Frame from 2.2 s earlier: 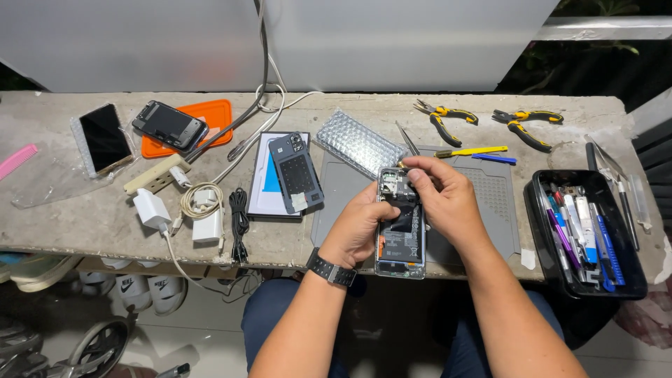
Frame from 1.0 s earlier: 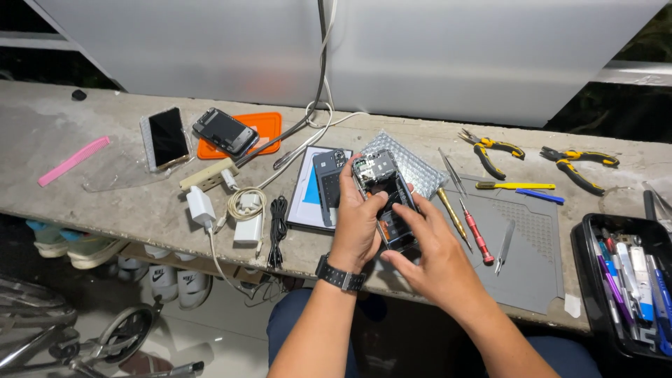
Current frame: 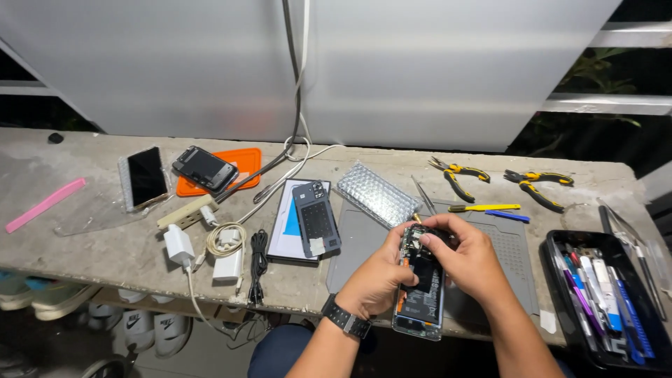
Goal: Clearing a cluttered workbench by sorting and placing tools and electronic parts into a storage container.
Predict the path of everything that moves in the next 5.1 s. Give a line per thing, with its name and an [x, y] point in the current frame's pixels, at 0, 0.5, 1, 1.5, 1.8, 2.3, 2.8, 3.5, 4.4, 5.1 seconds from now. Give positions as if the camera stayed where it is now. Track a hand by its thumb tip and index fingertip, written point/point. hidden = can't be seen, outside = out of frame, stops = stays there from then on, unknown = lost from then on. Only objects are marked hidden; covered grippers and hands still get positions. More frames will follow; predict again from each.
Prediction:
opened smartphone body: [420, 283] [419, 284] [417, 284] [413, 278] [350, 240] [298, 232] [306, 229] [321, 230] [312, 229] [376, 233]
silver phone back cover: [316, 218] [316, 218] [316, 218] [316, 218] [316, 218] [312, 202] [358, 189] [347, 195] [300, 223] [369, 227]
left hand: [414, 280]/[421, 225] [414, 282]/[419, 222] [420, 261]/[418, 226] [409, 247]/[407, 220] [343, 220]/[333, 190] [278, 210]/[268, 190] [279, 204]/[273, 191] [269, 199]/[291, 188] [295, 208]/[284, 192] [362, 219]/[346, 198]
right hand: [425, 238]/[422, 228] [427, 235]/[429, 244] [419, 235]/[418, 234] [415, 239]/[415, 216] [409, 235]/[406, 218] [323, 245]/[334, 201] [377, 204]/[372, 195] [366, 218]/[366, 181] [314, 259]/[311, 227] [374, 261]/[386, 222]

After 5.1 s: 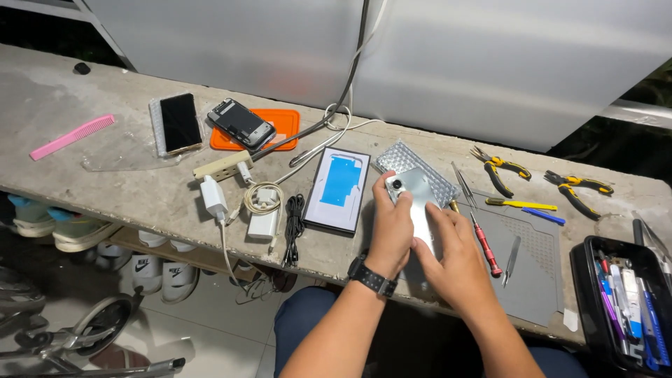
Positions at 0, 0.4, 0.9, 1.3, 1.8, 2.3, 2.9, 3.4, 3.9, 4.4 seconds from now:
opened smartphone body: [417, 215] [428, 215] [406, 188] [404, 187] [420, 184] [407, 181] [398, 176] [386, 191] [387, 191] [387, 197]
silver phone back cover: [417, 208] [427, 207] [407, 178] [405, 178] [421, 174] [412, 169] [406, 169] [395, 183] [390, 184] [389, 191]
bubble wrap pouch: [420, 168] [420, 168] [387, 171] [385, 173] [393, 161] [393, 176] [385, 170] [374, 180] [376, 206] [378, 232]
left hand: [405, 199]/[389, 176] [417, 201]/[399, 181] [410, 185]/[380, 158] [393, 180]/[388, 157] [386, 172]/[387, 157] [342, 161]/[359, 157] [332, 161]/[340, 157] [342, 164]/[342, 161] [361, 175]/[350, 169] [363, 175]/[355, 169]
right hand: [413, 241]/[428, 206] [419, 238]/[434, 208] [407, 206]/[420, 174] [396, 202]/[412, 171] [415, 184]/[427, 160] [407, 186]/[420, 164] [399, 188]/[418, 162] [380, 196]/[406, 169] [363, 189]/[393, 181] [471, 219]/[471, 208]

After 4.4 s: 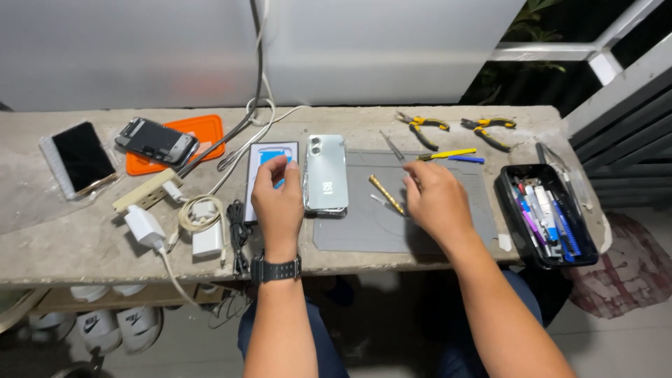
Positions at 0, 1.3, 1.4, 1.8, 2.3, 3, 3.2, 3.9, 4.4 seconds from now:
black tool container: [546, 214] [546, 214] [546, 214] [546, 214] [532, 222] [459, 221] [453, 219] [454, 210] [454, 210]
red screwdriver: hidden [451, 198] [458, 198] [542, 199] [446, 225] stops
short metal tweezers: hidden [436, 200] [439, 192] [531, 194] hidden hidden hidden hidden hidden
gold screwdriver: [385, 194] [401, 211] [403, 208] [404, 210] [401, 206] hidden hidden [410, 232] [422, 217]
flat metal pry tool: [382, 202] [422, 205] [422, 201] [426, 206] [424, 204] [407, 211] [407, 203] [463, 189] [472, 198]
left hand: [294, 165]/[285, 161] [389, 217]/[389, 214] [390, 218]/[390, 214] [392, 220]/[392, 215] [393, 218]/[390, 212] [377, 204]/[373, 202] [383, 221]/[379, 211] [440, 219]/[436, 209] [408, 183]/[417, 180]
right hand: [405, 181]/[403, 171] [438, 213]/[436, 197] [443, 208]/[442, 196] [528, 206]/[532, 195] [557, 215]/[561, 209] [489, 210]/[482, 204] [481, 211]/[475, 203] [448, 199]/[440, 193] [463, 192]/[455, 184]

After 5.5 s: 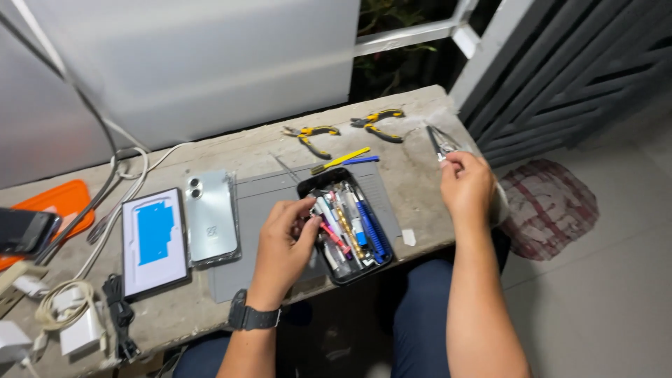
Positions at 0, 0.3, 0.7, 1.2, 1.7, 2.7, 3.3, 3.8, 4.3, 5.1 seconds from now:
black-handled screwdriver: [436, 145] [435, 145] [415, 159] [360, 206] hidden hidden hidden hidden hidden hidden
craft knife and tweezers: [449, 143] [449, 143] [449, 143] [449, 143] [449, 143] [449, 143] [449, 143] [448, 140] [425, 137] [332, 211]
right hand: [444, 164]/[447, 159] [443, 171]/[444, 165] [429, 185]/[428, 178] [377, 227]/[371, 221] [440, 154]/[446, 146] [340, 184]/[334, 180] [415, 165]/[410, 160] [458, 159]/[456, 143] [426, 149]/[429, 146] [363, 205]/[357, 189]

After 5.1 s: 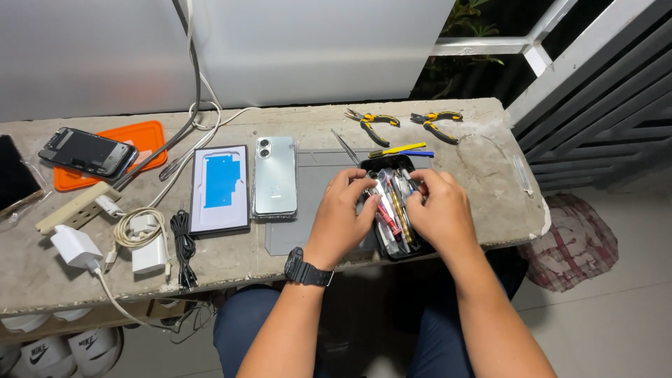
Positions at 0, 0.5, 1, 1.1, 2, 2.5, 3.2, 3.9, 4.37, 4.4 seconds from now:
craft knife and tweezers: [410, 187] [426, 184] hidden hidden hidden hidden hidden hidden hidden hidden
small clear plastic tube: [523, 175] [523, 175] [525, 180] [522, 174] [416, 193] hidden hidden hidden hidden hidden
yellow brush and blue pry tool: [404, 151] [404, 151] [404, 151] [404, 151] [404, 151] [400, 152] [409, 190] [375, 217] [377, 229] [377, 229]
left hand: [377, 197]/[375, 185] [378, 199]/[375, 186] [381, 199]/[379, 186] [381, 198]/[379, 184] [380, 200]/[379, 188] [373, 203]/[385, 185] [375, 199]/[377, 183] [363, 195]/[370, 180] [361, 195]/[367, 180] [355, 192]/[361, 176]
right hand: [417, 195]/[412, 179] [410, 202]/[409, 201] [522, 185]/[528, 176] [522, 186]/[524, 176] [428, 183]/[424, 181] [411, 158]/[409, 149] [415, 200]/[420, 200] [384, 229]/[380, 219] [389, 203]/[382, 197] [387, 192]/[379, 186]

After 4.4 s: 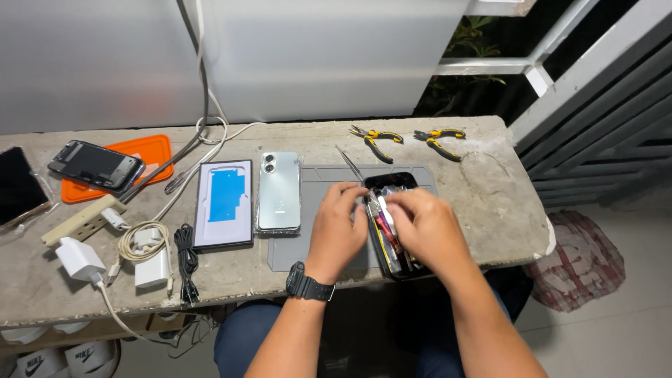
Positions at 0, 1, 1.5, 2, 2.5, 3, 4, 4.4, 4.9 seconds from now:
long pointed tweezers: [351, 165] [386, 216] hidden hidden hidden hidden hidden hidden hidden
yellow-black cutting pliers: [438, 141] [438, 141] [438, 141] [438, 141] [434, 140] [459, 147] [399, 242] [398, 242] [416, 241]
left hand: [359, 206]/[365, 190] [354, 199]/[357, 187] [379, 219]/[380, 200] [407, 227]/[404, 214] [422, 236]/[415, 220] [425, 241]/[407, 220] [382, 220]/[387, 204] [384, 222]/[388, 205] [393, 222]/[391, 206]
right hand: [391, 207]/[383, 201] [404, 223]/[388, 220] [449, 194]/[432, 188] [454, 151]/[452, 137] [434, 153]/[437, 130] [445, 158]/[464, 145] [395, 255]/[410, 232] [397, 256]/[410, 231] [419, 207]/[421, 195]

